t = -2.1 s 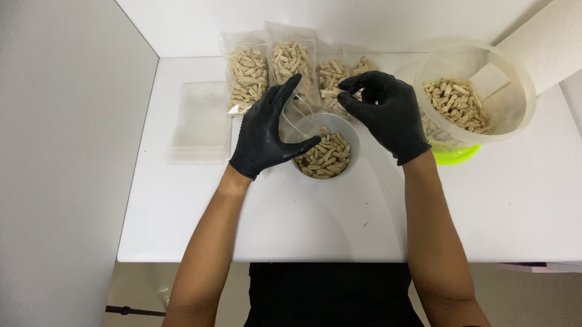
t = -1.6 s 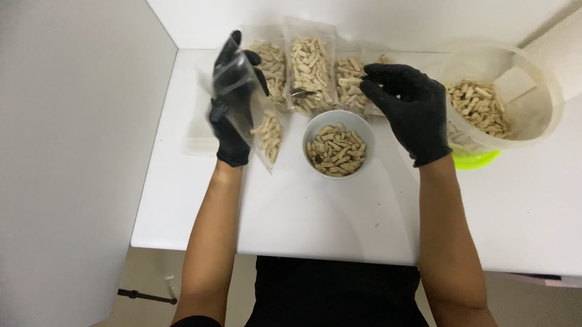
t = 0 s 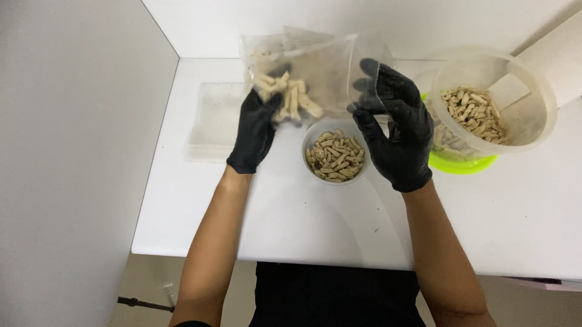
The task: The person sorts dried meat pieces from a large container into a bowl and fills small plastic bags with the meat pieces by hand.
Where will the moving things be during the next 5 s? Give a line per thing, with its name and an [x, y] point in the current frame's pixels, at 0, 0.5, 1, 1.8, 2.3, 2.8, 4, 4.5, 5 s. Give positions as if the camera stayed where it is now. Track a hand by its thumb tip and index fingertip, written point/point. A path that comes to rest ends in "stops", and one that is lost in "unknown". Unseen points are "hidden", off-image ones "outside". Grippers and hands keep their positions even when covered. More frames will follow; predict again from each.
clear zip bag partly filled with dried meat: [311, 80] [307, 82] [321, 82] [315, 96] [322, 107] [316, 100] [286, 113] [301, 114] [314, 124]
beige dried meat piece: hidden hidden hidden hidden hidden hidden hidden [361, 95] [329, 117]
left hand: [282, 93]/[281, 69] [259, 87]/[259, 72] [330, 127]/[251, 49] [319, 158]/[246, 50] [254, 85]/[269, 81] [241, 81]/[262, 82] [319, 115]/[280, 62] [330, 137]/[303, 70] [336, 150]/[321, 83]
right hand: [356, 106]/[359, 108] [362, 100]/[366, 110] [392, 86]/[403, 56] [333, 114]/[336, 123] [341, 126]/[343, 132] [351, 120]/[349, 110] [312, 155]/[318, 140] [353, 98]/[364, 91] [333, 107]/[341, 96]

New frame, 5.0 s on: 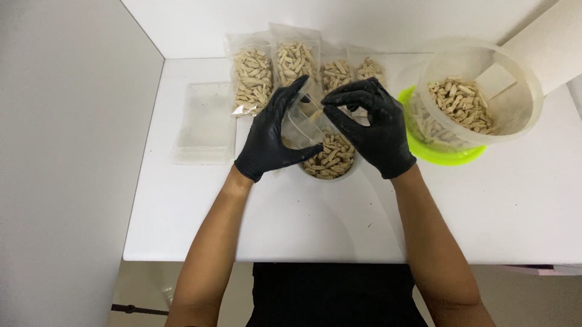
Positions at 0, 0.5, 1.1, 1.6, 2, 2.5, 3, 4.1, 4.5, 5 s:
clear zip bag partly filled with dried meat: [301, 123] [290, 119] [295, 119] [300, 123] [281, 111] [291, 118] [293, 118] [298, 125] [303, 125] [305, 126]
left hand: [325, 147]/[306, 80] [317, 136]/[295, 74] [324, 143]/[300, 75] [324, 148]/[305, 79] [314, 131]/[274, 72] [316, 139]/[290, 74] [322, 136]/[296, 78] [324, 146]/[305, 78] [326, 152]/[306, 82] [325, 152]/[309, 84]
right hand: [320, 104]/[327, 93] [298, 149]/[304, 138] [327, 110]/[334, 97] [333, 91]/[333, 90] [314, 159]/[322, 150] [321, 155]/[323, 149] [306, 168]/[318, 157] [339, 95]/[348, 86] [323, 160]/[332, 143] [349, 95]/[361, 78]

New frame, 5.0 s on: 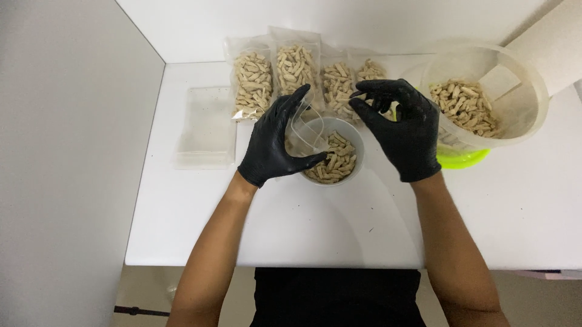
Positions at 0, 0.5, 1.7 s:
right hand: [349, 99]/[361, 81] [348, 144]/[351, 144] [330, 125]/[338, 115]

